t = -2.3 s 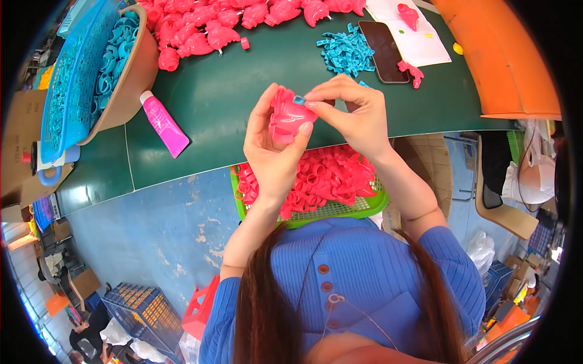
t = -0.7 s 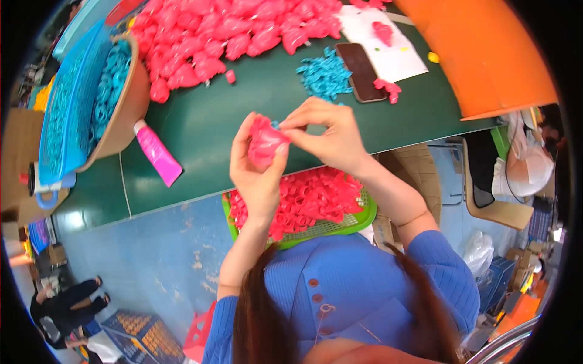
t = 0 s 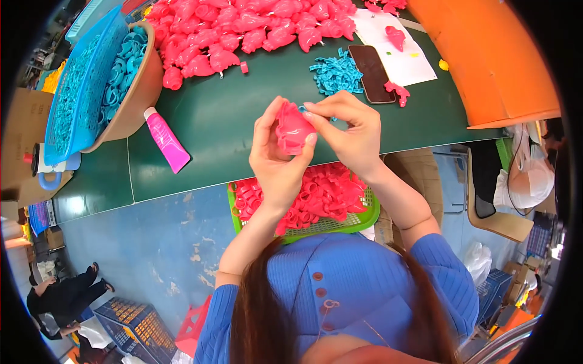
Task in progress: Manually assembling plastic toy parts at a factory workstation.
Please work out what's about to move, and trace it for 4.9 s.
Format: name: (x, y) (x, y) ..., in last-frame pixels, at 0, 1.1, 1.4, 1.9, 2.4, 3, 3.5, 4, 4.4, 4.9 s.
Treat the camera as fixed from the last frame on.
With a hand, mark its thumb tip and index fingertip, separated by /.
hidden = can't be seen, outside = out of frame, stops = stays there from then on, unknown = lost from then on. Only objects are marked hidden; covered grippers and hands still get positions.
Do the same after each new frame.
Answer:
pink toy shell half: (293, 128) (285, 129) (283, 127) (277, 131) (248, 113) (276, 134) (276, 133) (270, 112) (265, 110) (265, 114)
small blue spike strip: (302, 109) (294, 115) (293, 113) (287, 120) (304, 101) (288, 116) (287, 116) (284, 104) (280, 99) (284, 116)
small pink plastic ring: (244, 66) (244, 66) (244, 66) (244, 66) (229, 81) (215, 97) (190, 90) stops
left hand: (313, 137)/(279, 101) (305, 135)/(271, 102) (302, 135)/(270, 102) (295, 137)/(266, 108) (263, 120)/(242, 96) (297, 146)/(261, 106) (297, 140)/(265, 106) (284, 118)/(263, 93) (278, 113)/(256, 91) (269, 120)/(265, 99)
right hand: (313, 120)/(309, 107) (309, 125)/(299, 114) (308, 124)/(301, 114) (299, 131)/(294, 125) (315, 111)/(310, 99) (304, 127)/(300, 117) (305, 129)/(296, 123) (363, 29)/(363, 28) (379, 14)/(376, 13) (323, 42)/(319, 44)

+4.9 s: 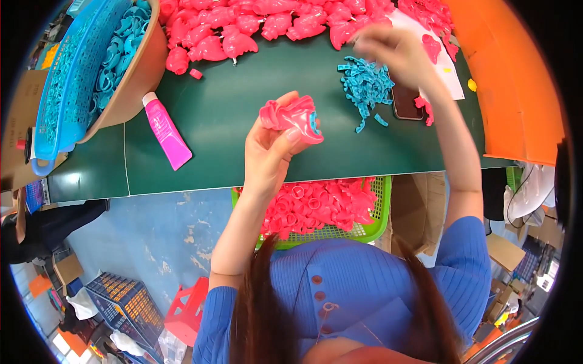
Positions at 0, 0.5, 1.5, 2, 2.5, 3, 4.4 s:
pink toy shell half: (291, 116) (309, 129) (322, 138) (318, 135) (257, 144) (177, 168) (21, 123)
small blue spike strip: (314, 123) (332, 141) (340, 155) (333, 145) (275, 149) (197, 167) hidden
small metal pin: hidden (341, 122) (351, 135) (343, 128) (283, 129) (191, 144) hidden
blue plastic basket of small parts: (75, 77) (75, 77) (75, 77) (75, 77) (75, 77) (75, 77) (69, 64)
left hand: (298, 127)/(292, 96) (313, 139)/(310, 108) (326, 156)/(319, 119) (304, 137)/(321, 122) (245, 151)/(260, 127) (177, 185)/(171, 158) (19, 128)/(19, 121)
right hand: (368, 41)/(362, 41) (350, 124)/(345, 125) (355, 141)/(353, 140) (348, 140)/(344, 136) (341, 147)/(338, 145) (110, 69)/(117, 26) (129, 59)/(124, 31)

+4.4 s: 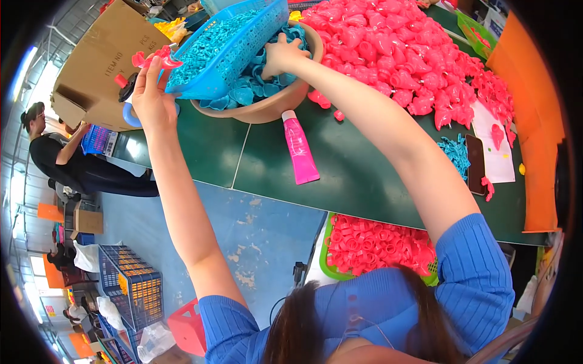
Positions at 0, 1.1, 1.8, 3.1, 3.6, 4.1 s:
pink toy shell half: (157, 60) (175, 112) (377, 184) (393, 195) (394, 199) (391, 191)
small blue spike strip: hidden hidden (388, 192) (403, 206) (403, 209) hidden
small metal pin: hidden (184, 91) (394, 179) hidden hidden hidden
blue plastic basket of small parts: (223, 47) (229, 69) stops
handful of blue plastic shells: (284, 47) (383, 89) (414, 163) (411, 148) stops
left hand: (154, 62)/(153, 58) (181, 117)/(174, 104) (376, 188)/(375, 174) (387, 196)/(390, 185) (388, 199)/(389, 190) (387, 188)/(388, 183)
right hand: (271, 77)/(269, 50) (387, 85)/(375, 73) (414, 176)/(415, 156) (412, 179)/(412, 174) (409, 184)/(409, 180) (403, 178)/(406, 178)

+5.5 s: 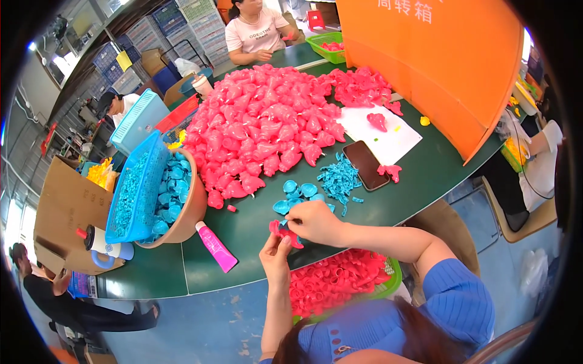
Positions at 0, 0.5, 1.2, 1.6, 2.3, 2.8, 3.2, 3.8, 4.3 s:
pink toy shell half: (286, 234) (283, 232) (283, 239) (279, 240) (282, 233) (275, 235) (275, 238) (278, 241) (260, 252)
small blue spike strip: hidden hidden (292, 246) (290, 243) (288, 238) (275, 241) (274, 246) (276, 247) (253, 257)
small metal pin: hidden hidden (303, 238) (300, 243) (302, 239) (291, 246) (288, 254) (289, 256) (263, 266)
blue toy belly shell: (283, 223) (281, 221) (292, 232) (290, 235) (293, 230) (288, 236) (288, 241) (294, 244) (272, 253)
left hand: (286, 238)/(283, 228) (282, 236)/(277, 223) (271, 238)/(278, 228) (270, 239)/(265, 232) (307, 246)/(277, 225) (302, 239)/(271, 225) (301, 243)/(266, 227) (304, 250)/(270, 230) (279, 260)/(253, 243)
right hand: (293, 224)/(294, 222) (290, 221)/(294, 221) (286, 226)/(294, 226) (285, 230)/(292, 230) (288, 220)/(296, 216) (282, 226)/(294, 228) (284, 229)/(295, 232) (290, 233)/(301, 239) (312, 266)/(314, 267)

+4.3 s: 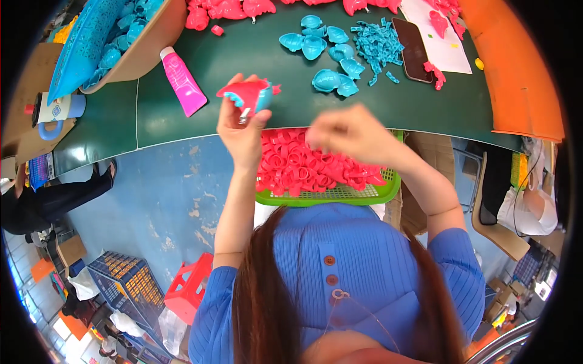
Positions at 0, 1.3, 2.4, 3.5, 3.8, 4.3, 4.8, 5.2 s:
pink toy shell half: (246, 93) (302, 114) (357, 109) (353, 111) (352, 103) (367, 107) (374, 114) (377, 129)
small blue spike strip: (234, 98) (288, 115) (358, 118) (355, 113) hidden hidden hidden hidden
small metal pin: (245, 115) (291, 137) (360, 140) (356, 132) (344, 108) (334, 113) (340, 126) (354, 149)
blue toy belly shell: (264, 98) (315, 126) (369, 142) (381, 130) (368, 122) (364, 121) (371, 128) (384, 145)
pink toy shell half: hidden (387, 141) (378, 121) (368, 120) (358, 109) (363, 137) (371, 144) (372, 156)
left hand: (273, 110)/(239, 78) (320, 141)/(291, 96) (375, 150)/(365, 98) (373, 143)/(365, 99) (365, 122)/(361, 108) (368, 147)/(360, 97) (377, 157)/(361, 110) (383, 171)/(374, 125)
right hand: (317, 134)/(317, 136) (407, 135)/(395, 130) (384, 144)/(382, 106) (375, 137)/(373, 107) (361, 134)/(367, 94) (370, 147)/(383, 108) (385, 143)/(388, 118) (398, 133)/(390, 119)

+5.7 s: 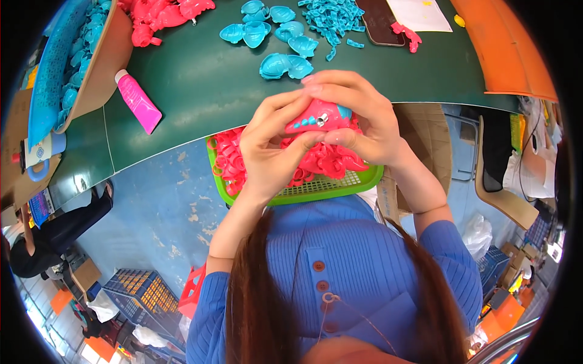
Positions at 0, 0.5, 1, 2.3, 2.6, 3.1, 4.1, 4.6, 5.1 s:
pink toy shell half: (317, 107) (311, 92) (301, 107) (223, 111) (230, 108) (269, 105) (295, 125) (327, 121) (347, 113)
small blue spike strip: (304, 123) (285, 119) hidden hidden hidden hidden hidden hidden (335, 134)
small metal pin: (322, 119) (288, 108) (262, 136) (198, 141) (206, 136) (242, 130) (278, 140) (298, 147) (344, 118)
blue toy belly shell: (344, 112) (325, 101) (302, 124) (220, 122) (228, 120) (265, 114) (289, 126) (328, 131) (363, 116)
pink toy shell half: (324, 126) (313, 120) (306, 143) (231, 135) (239, 132) (277, 129) (307, 142) (336, 152) (355, 131)
small pink plastic ring: hidden hidden hidden hidden (300, 145) (312, 90) (306, 111) (355, 127) hidden
left hand: (322, 140)/(309, 99) (305, 134)/(287, 109) (321, 160)/(294, 95) (222, 142)/(216, 105) (228, 137)/(224, 103) (262, 134)/(263, 99) (307, 149)/(291, 107) (342, 160)/(322, 112) (363, 146)/(344, 99)
right hand: (326, 140)/(314, 94) (332, 129)/(321, 87) (325, 146)/(321, 99) (285, 177)/(282, 171) (308, 133)/(298, 139) (319, 105)/(324, 88) (312, 126)/(302, 101) (360, 130)/(355, 105) (373, 107)/(356, 113)

